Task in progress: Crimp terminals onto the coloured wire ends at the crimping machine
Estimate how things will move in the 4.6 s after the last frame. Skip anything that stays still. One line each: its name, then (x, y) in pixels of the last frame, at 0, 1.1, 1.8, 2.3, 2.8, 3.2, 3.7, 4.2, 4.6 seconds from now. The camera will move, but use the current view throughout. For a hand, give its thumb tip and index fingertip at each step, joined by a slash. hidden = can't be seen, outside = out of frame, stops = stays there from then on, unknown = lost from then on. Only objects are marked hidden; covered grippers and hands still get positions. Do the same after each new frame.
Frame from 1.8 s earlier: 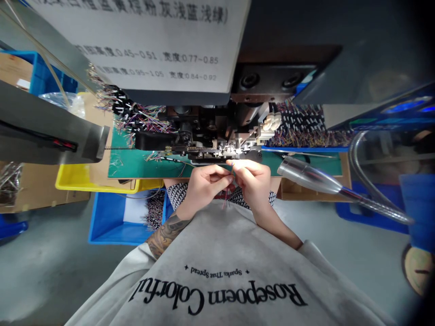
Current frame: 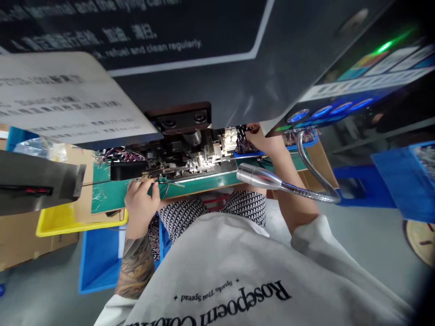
black cable with coloured wire ends: (152, 180) (187, 187) (202, 187) (197, 181) (197, 181) (199, 181) (197, 182) (199, 182) (194, 182)
left hand: (157, 183)/(156, 181) (187, 193)/(188, 191) (209, 192)/(205, 192) (207, 184)/(206, 183) (205, 181)/(202, 182) (205, 184)/(203, 184) (203, 183)/(202, 185) (203, 182)/(202, 184) (201, 179)/(201, 182)
right hand: (244, 125)/(246, 123) (232, 173)/(230, 171) (205, 173)/(204, 173) (202, 175)/(201, 177) (202, 176)/(198, 175) (204, 170)/(201, 176) (205, 173)/(201, 176) (203, 168)/(204, 181) (200, 173)/(197, 178)

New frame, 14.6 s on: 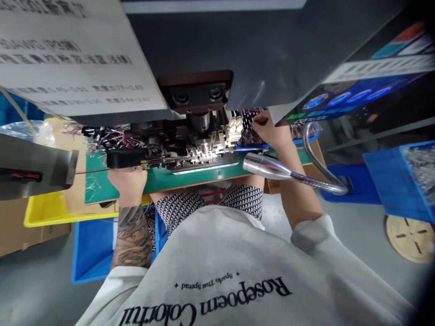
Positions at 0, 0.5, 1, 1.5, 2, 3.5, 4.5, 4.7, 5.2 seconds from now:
black cable with coloured wire ends: hidden hidden (143, 195) (201, 183) (203, 178) (202, 171) stops
left hand: (145, 162)/(138, 159) (147, 161)/(140, 157) (161, 191)/(160, 192) (205, 188)/(205, 185) (207, 179)/(207, 177) (204, 169)/(202, 172) stops

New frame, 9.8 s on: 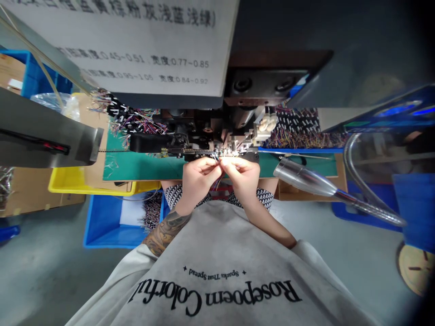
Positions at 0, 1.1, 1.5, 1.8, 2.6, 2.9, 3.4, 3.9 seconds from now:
right hand: (223, 160)/(220, 162) (225, 160)/(223, 162) (226, 155)/(225, 167) (225, 155)/(224, 165) (225, 156)/(229, 172) (223, 154)/(227, 170) (223, 158)/(223, 169) (226, 153)/(224, 166)

